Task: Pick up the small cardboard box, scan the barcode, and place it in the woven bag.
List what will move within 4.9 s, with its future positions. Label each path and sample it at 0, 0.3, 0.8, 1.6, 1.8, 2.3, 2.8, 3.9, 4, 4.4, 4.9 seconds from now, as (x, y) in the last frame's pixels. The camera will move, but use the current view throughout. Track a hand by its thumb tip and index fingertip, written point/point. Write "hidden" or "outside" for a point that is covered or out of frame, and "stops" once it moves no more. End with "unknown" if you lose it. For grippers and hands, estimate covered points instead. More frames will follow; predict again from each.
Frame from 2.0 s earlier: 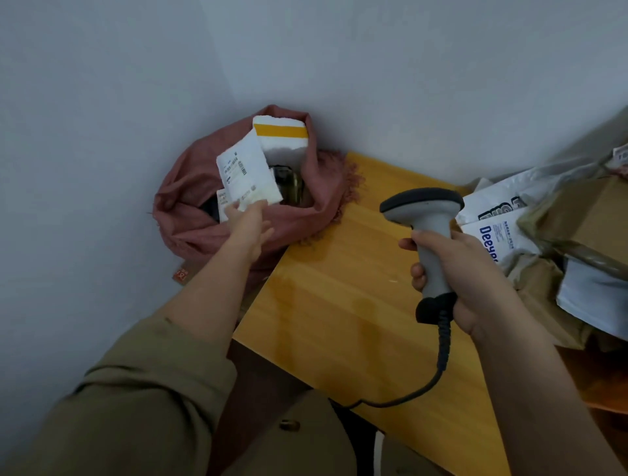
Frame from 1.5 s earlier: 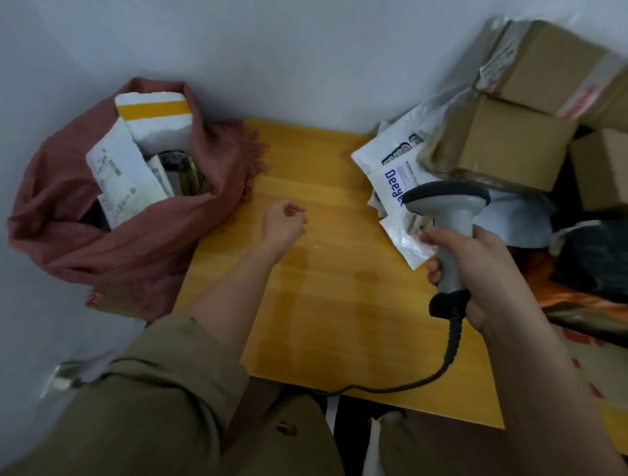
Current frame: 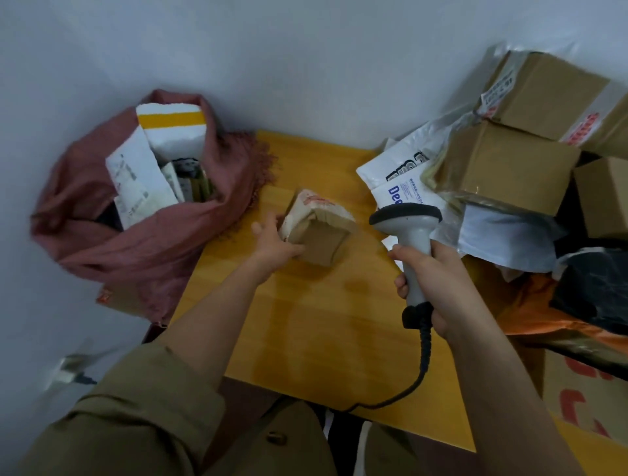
gray barcode scanner: (413, 245) (387, 244) (393, 255) (343, 272) (340, 272) (341, 257) (335, 220) (344, 203) (328, 195) (262, 168) (318, 185)
small cardboard box: (318, 228) (323, 271) (335, 286) (305, 286) (304, 289) (295, 262) (286, 250) (287, 244) (288, 240) (187, 178) (194, 179)
left hand: (308, 246)/(287, 220) (290, 312)/(288, 259) (322, 324)/(308, 259) (319, 301)/(309, 291) (320, 312)/(307, 292) (298, 276)/(273, 263) (290, 261)/(270, 250) (289, 254)/(272, 248) (285, 250)/(276, 248) (153, 183)/(162, 185) (191, 203)/(184, 206)
right hand: (390, 247)/(393, 246) (366, 247)/(367, 247) (372, 256)/(376, 255) (326, 275)/(332, 267) (323, 278)/(331, 266) (327, 248)/(329, 255) (324, 202)/(320, 219) (333, 177)/(322, 196) (315, 175)/(306, 190) (234, 165)/(237, 166) (289, 186)/(295, 181)

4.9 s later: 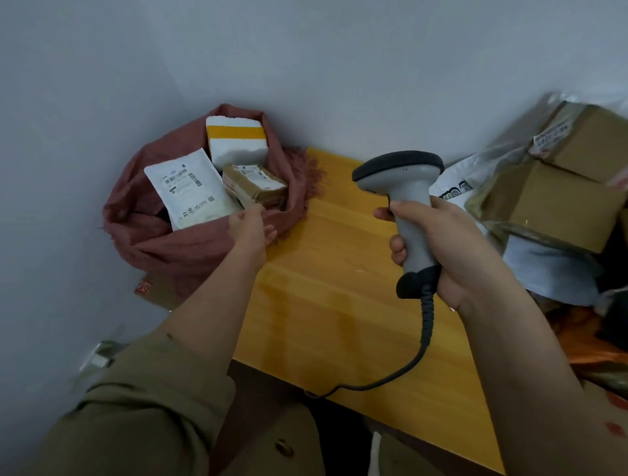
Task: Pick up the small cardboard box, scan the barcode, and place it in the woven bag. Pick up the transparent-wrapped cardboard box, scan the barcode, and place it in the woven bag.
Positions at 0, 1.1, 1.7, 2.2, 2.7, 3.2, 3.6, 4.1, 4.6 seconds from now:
gray barcode scanner: (409, 204) outside outside outside (544, 306) (414, 246) (380, 247) (360, 259) (350, 259)
transparent-wrapped cardboard box: hidden outside outside outside (335, 313) (319, 283) (316, 266) (313, 277) (305, 278)
left hand: (261, 208)/(253, 210) outside outside outside (341, 290)/(342, 300) (305, 331)/(286, 268) (312, 319)/(290, 259) (320, 313)/(303, 275) (308, 307)/(296, 307)
right hand: (385, 203)/(384, 199) outside outside outside (516, 302)/(522, 292) (395, 244)/(399, 239) (372, 231)/(366, 243) (360, 241)/(348, 256) (348, 240)/(338, 257)

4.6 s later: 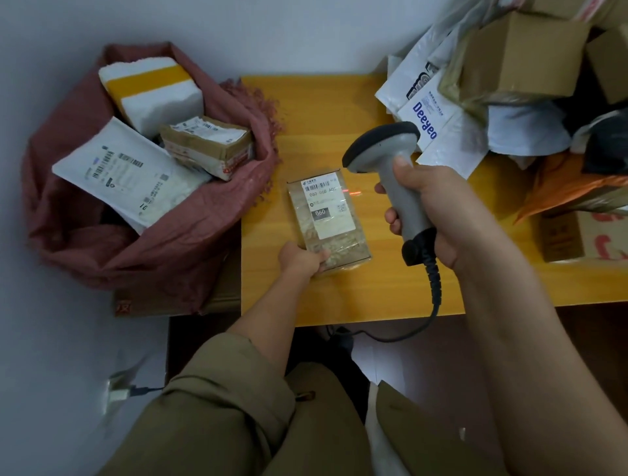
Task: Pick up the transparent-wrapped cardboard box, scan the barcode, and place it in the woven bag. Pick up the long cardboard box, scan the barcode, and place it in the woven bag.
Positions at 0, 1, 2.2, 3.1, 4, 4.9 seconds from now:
gray barcode scanner: (394, 179) (395, 211) (269, 156) outside outside outside
transparent-wrapped cardboard box: (329, 221) (329, 222) (96, 185) (115, 204) stops
long cardboard box with red-printed tape: (574, 9) (574, 9) (574, 9) (574, 9) outside outside
left hand: (329, 250)/(316, 255) (332, 251)/(309, 249) (131, 180)/(102, 184) (478, 80)/(452, 64) outside (426, 58)/(416, 67)
right hand: (388, 159)/(378, 182) (372, 215)/(377, 207) (237, 165)/(249, 144) outside outside outside

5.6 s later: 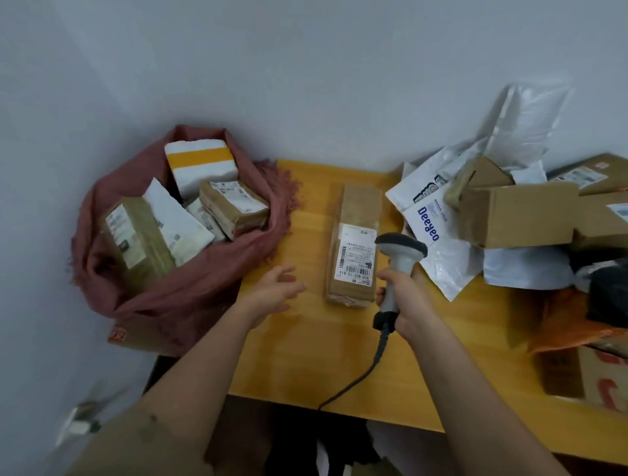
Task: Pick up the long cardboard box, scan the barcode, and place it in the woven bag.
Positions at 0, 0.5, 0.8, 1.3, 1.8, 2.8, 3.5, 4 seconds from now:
gray barcode scanner: (399, 270) (399, 287) (449, 310) (468, 310) (445, 302) (427, 273) (451, 271) (477, 270)
long cardboard box with red-printed tape: (355, 243) (355, 243) (384, 259) (399, 273) (382, 272) (367, 300) (364, 304) (374, 301)
left hand: (307, 282)/(297, 269) (356, 316)/(363, 307) (354, 276)/(370, 253) (394, 312)/(375, 272) (346, 308)/(359, 248) (378, 313)/(348, 308) (373, 312)/(352, 321) (379, 308)/(357, 312)
right hand: (377, 271)/(385, 262) (381, 290)/(389, 279) (428, 309)/(442, 300) (444, 311)/(459, 301) (424, 305)/(438, 293) (424, 258)/(420, 267) (448, 253)/(432, 267) (472, 252)/(458, 269)

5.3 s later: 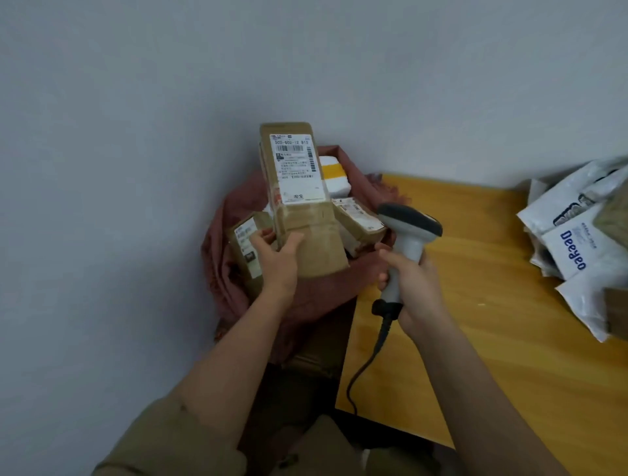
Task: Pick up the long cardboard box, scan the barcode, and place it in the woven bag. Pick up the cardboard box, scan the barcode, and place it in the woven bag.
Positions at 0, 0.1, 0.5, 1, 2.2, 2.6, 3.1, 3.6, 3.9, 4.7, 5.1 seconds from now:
gray barcode scanner: (405, 250) (393, 252) (405, 250) (524, 278) outside outside outside (601, 306) (583, 298) (576, 357) (592, 354)
long cardboard box with red-printed tape: (302, 199) (288, 206) (286, 217) stops
medium brown cardboard box: (617, 314) (617, 314) (617, 314) (617, 314) (600, 270) (502, 298) (543, 329) (543, 329) (537, 323) (517, 404) (531, 389)
left hand: (297, 231)/(274, 230) (281, 235)/(264, 227) (276, 238)/(257, 234) (381, 231)/(379, 212) outside/(592, 278) (519, 362)/(477, 303) (449, 371)/(433, 373) (457, 354)/(454, 370) (524, 345)/(486, 345) (521, 369)/(449, 350) (540, 397)/(473, 354)
right hand: (379, 248)/(389, 238) (368, 251)/(377, 240) (378, 251)/(390, 242) (492, 270)/(495, 262) outside outside (614, 342)/(617, 335) (580, 314)/(580, 298) (567, 309)/(564, 289) (558, 359)/(559, 352) (572, 357)/(577, 344)

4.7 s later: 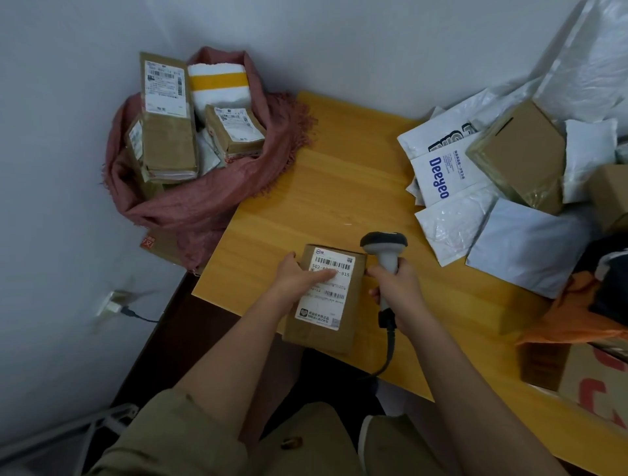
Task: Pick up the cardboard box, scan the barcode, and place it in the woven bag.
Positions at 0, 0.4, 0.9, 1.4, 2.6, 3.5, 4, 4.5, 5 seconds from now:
gray barcode scanner: (387, 265) (389, 259) (394, 238) (421, 225) (235, 149) (293, 149) (283, 175) (228, 178) (215, 96)
medium brown cardboard box: (325, 298) (337, 286) (337, 264) (339, 259) (173, 97) (178, 100) stops
left hand: (336, 270)/(297, 256) (334, 290)/(311, 260) (329, 269)/(301, 248) (331, 265)/(304, 245) (160, 97)/(136, 67) (207, 91)/(216, 77) (142, 131)/(128, 111) (136, 183)/(134, 191) (87, 110)/(98, 110)
right hand: (370, 265)/(376, 261) (371, 260)/(381, 251) (392, 217)/(378, 233) (417, 195)/(399, 216) (211, 147)/(220, 146) (274, 143)/(277, 137) (261, 168)/(265, 163) (211, 166)/(216, 165) (207, 92)/(194, 85)

